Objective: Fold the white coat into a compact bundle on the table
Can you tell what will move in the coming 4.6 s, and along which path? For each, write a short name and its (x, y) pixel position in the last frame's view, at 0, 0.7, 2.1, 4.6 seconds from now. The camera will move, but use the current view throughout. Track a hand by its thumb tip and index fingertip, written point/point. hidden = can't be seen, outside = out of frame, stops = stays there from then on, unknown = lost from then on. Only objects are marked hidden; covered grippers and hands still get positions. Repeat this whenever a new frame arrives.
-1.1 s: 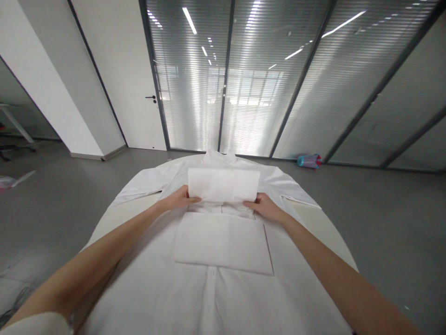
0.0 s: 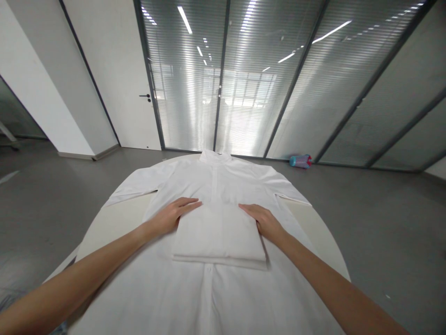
folded white coat: (220, 233) (219, 237) (217, 235) (223, 214)
left hand: (186, 214)/(202, 203) (212, 214)/(216, 201) unknown
right hand: (248, 216)/(236, 207) (215, 212)/(215, 199) (228, 233)/(225, 212) (249, 212)/(247, 199)

